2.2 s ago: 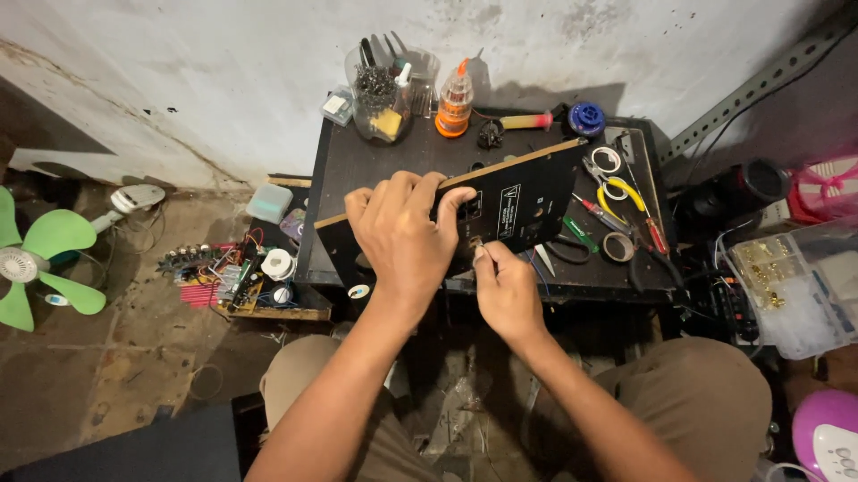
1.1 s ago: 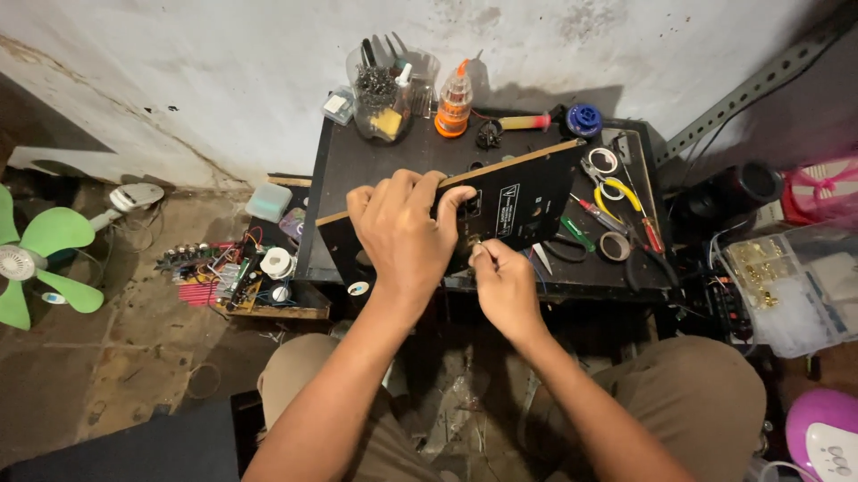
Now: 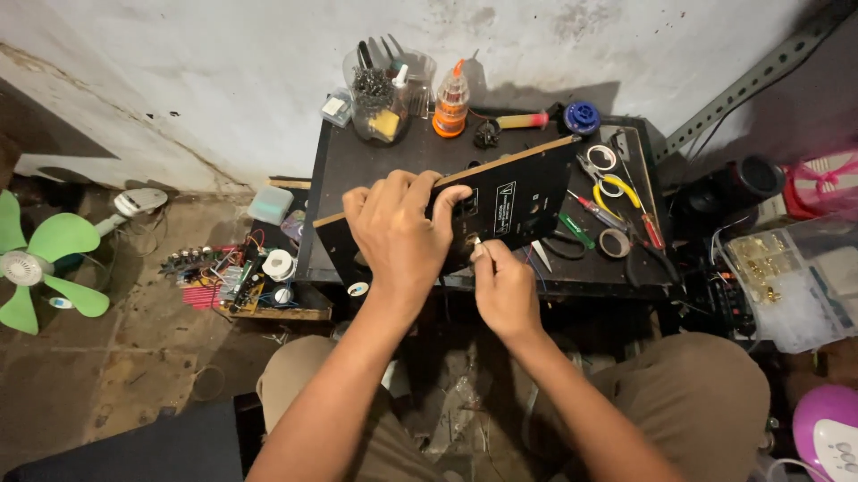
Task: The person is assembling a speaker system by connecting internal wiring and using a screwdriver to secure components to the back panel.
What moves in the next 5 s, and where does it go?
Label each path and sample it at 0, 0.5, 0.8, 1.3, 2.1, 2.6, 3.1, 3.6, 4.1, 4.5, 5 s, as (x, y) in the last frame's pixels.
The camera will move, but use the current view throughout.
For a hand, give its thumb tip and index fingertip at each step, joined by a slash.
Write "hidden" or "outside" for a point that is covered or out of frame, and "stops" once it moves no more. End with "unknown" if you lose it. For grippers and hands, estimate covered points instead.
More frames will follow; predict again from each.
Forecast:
black wooden speaker back panel with drivers and wires: (456, 212) (455, 212) (454, 212) (453, 209) (452, 212) (451, 209) (442, 210) (439, 208) (427, 190) (434, 195) (442, 202)
thin flat silver metal tool: (479, 246) (484, 306) (473, 249) (462, 274) (477, 241) (478, 239) (605, 274) (590, 269) stops
green toothbrush: (572, 229) (572, 229) (572, 229) (572, 229) (572, 229) (572, 229) (572, 229) (572, 229) (565, 200) (583, 152) (519, 221)
left hand: (468, 186)/(437, 181) (463, 185)/(438, 181) (463, 186)/(436, 179) (462, 183)/(434, 178) (464, 184)/(435, 180) (463, 182)/(434, 176) (449, 173)/(424, 169) (448, 167)/(421, 160) (401, 161)/(380, 162) (431, 161)/(414, 157) (450, 166)/(422, 158)
right hand: (483, 251)/(474, 259) (470, 251)/(459, 260) (476, 250)/(468, 262) (467, 275)/(457, 289) (488, 251)/(478, 246) (490, 248)/(478, 241) (571, 279)/(559, 274) (629, 194)/(628, 184) (566, 220)/(566, 206) (593, 194)/(588, 189) (551, 230)/(546, 225)

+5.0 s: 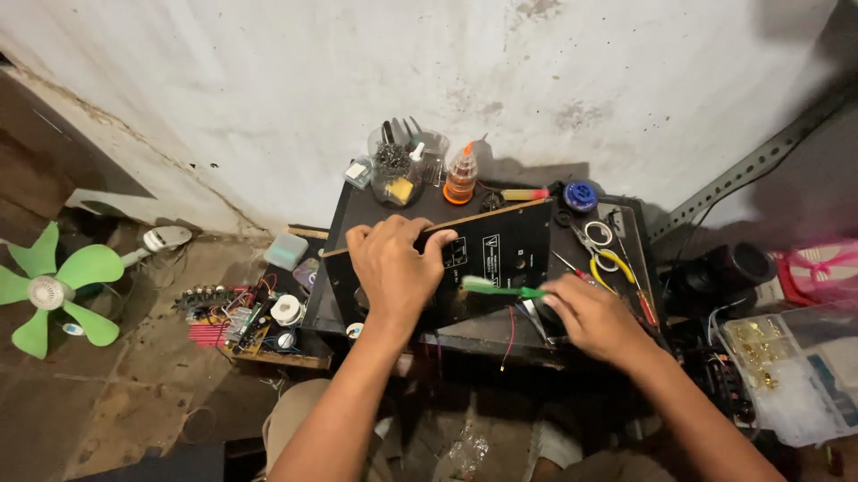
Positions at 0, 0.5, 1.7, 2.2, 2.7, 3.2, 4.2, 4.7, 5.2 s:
black wooden speaker back panel with drivers and wires: (442, 268) (441, 268) (440, 272) (438, 267) (424, 253) (431, 264) (504, 316) (552, 321) (514, 269)
green toothbrush: (512, 291) (505, 296) (508, 288) (539, 277) (588, 256) (590, 261) (590, 272) stops
left hand: (452, 236)/(428, 228) (454, 234)/(427, 226) (453, 234)/(426, 226) (435, 225)/(417, 224) (391, 219)/(381, 223) (403, 224)/(390, 226) (527, 302)/(495, 294) (592, 294)/(558, 290) (538, 243)/(484, 206)
right hand: (545, 300)/(540, 294) (541, 304)/(542, 308) (548, 288)/(542, 293) (571, 292)/(565, 290) (614, 289)/(604, 285) (613, 293)/(604, 284) (606, 310)/(557, 342) (582, 324)/(543, 359) (576, 257)/(534, 311)

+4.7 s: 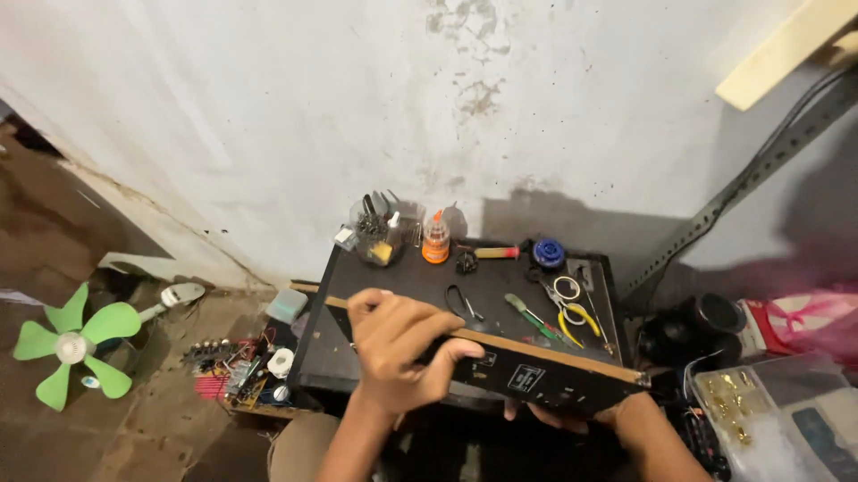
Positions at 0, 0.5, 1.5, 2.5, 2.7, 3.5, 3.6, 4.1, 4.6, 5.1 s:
black wooden speaker back panel with drivers and wires: (485, 359) (465, 313) (417, 298) (364, 292) (381, 297) (407, 301) stops
thin flat silver metal tool: (560, 377) (560, 377) (560, 377) (553, 379) (546, 377) (484, 328) (472, 328) (462, 325) stops
left hand: (479, 336)/(458, 333) (459, 293)/(412, 264) (367, 276)/(390, 292) (308, 299)/(334, 324) (325, 298)/(347, 326) (367, 307)/(384, 337) (369, 308)/(386, 340) (377, 315)/(390, 350) stops
right hand: (530, 361)/(502, 396) (535, 298)/(502, 350) (486, 326)/(487, 301) (565, 379)/(561, 370) (553, 385)/(553, 377) (478, 338)/(471, 329) (468, 338)/(465, 331) (470, 337)/(463, 324) (463, 338)/(462, 348) (468, 339)/(467, 333)

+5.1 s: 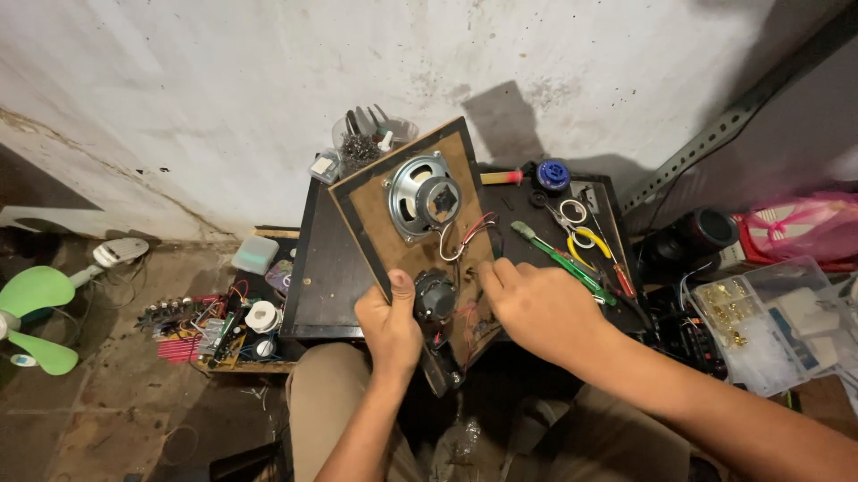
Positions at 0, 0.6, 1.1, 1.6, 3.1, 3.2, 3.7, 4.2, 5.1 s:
black wooden speaker back panel with drivers and wires: (424, 254) (430, 254) (430, 253) (412, 269) (448, 283) (442, 280) (446, 283) (447, 290) (444, 298)
thin flat silver metal tool: (476, 274) (480, 279) (530, 315) (539, 274) (501, 325) (517, 350) (497, 329) (493, 322) (515, 322)
left hand: (393, 270)/(408, 312) (403, 275)/(415, 316) (398, 269)/(412, 309) (344, 240)/(375, 257) (423, 290)/(417, 328) (416, 288)/(415, 326) (421, 294)/(430, 327) (423, 290)/(427, 329) (406, 266)/(421, 307)
right hand: (501, 289)/(497, 283) (492, 285)/(498, 300) (485, 282)/(480, 296) (538, 276)/(520, 273) (498, 320)/(497, 335) (494, 315)/(494, 328) (491, 322)/(492, 335) (492, 328)/(496, 341) (480, 326)/(482, 296)

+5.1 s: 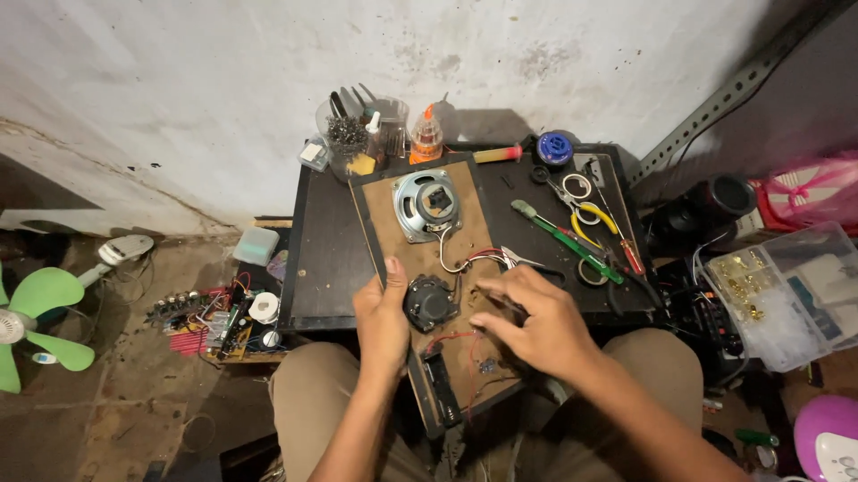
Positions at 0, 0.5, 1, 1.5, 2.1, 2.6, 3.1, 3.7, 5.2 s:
black wooden speaker back panel with drivers and wires: (437, 287) (435, 287) (435, 287) (423, 270) (404, 256) (413, 264) (422, 267) (431, 271) (439, 272)
thin flat silver metal tool: (509, 311) (497, 323) (501, 307) (578, 340) (530, 412) (512, 331) (477, 281) (483, 289) (534, 349)
left hand: (396, 255)/(414, 297) (398, 260)/(414, 298) (395, 258)/(412, 294) (368, 251)/(384, 281) (339, 250)/(360, 279) (372, 261)/(393, 276) (388, 263)/(403, 303) (395, 273)/(410, 309) (408, 278)/(424, 315)
right hand: (476, 314)/(476, 283) (475, 305)/(469, 298) (485, 298)/(480, 296) (546, 339)/(544, 349) (515, 431)/(533, 420) (531, 333)/(517, 336) (502, 294)/(498, 290) (496, 301)/(508, 315) (490, 300)/(478, 316)

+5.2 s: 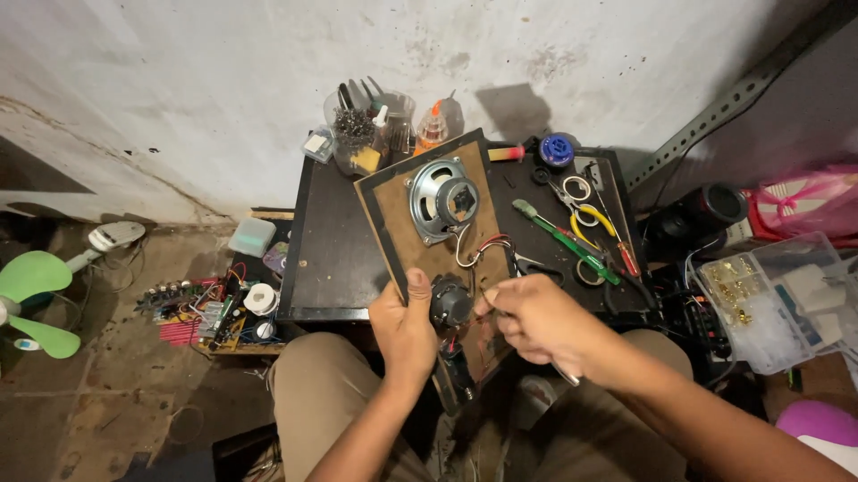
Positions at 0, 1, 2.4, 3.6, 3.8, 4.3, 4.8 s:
black wooden speaker back panel with drivers and wires: (442, 266) (449, 272) (458, 275) (476, 282) (471, 283) (468, 279) (461, 278)
thin flat silver metal tool: (534, 345) (538, 343) (496, 302) (556, 326) (555, 326) (501, 300) (506, 318)
left hand: (412, 272)/(425, 309) (423, 273)/(436, 311) (434, 271)/(418, 312) (460, 287)/(459, 326) (454, 286)/(453, 325) (449, 280)/(451, 318) (442, 279)/(446, 318)
right hand: (492, 296)/(479, 311) (496, 295)/(486, 315) (504, 311)/(523, 319) (512, 313)/(524, 330) (509, 307)/(525, 334) (508, 305)/(509, 318) (501, 305)/(490, 318)

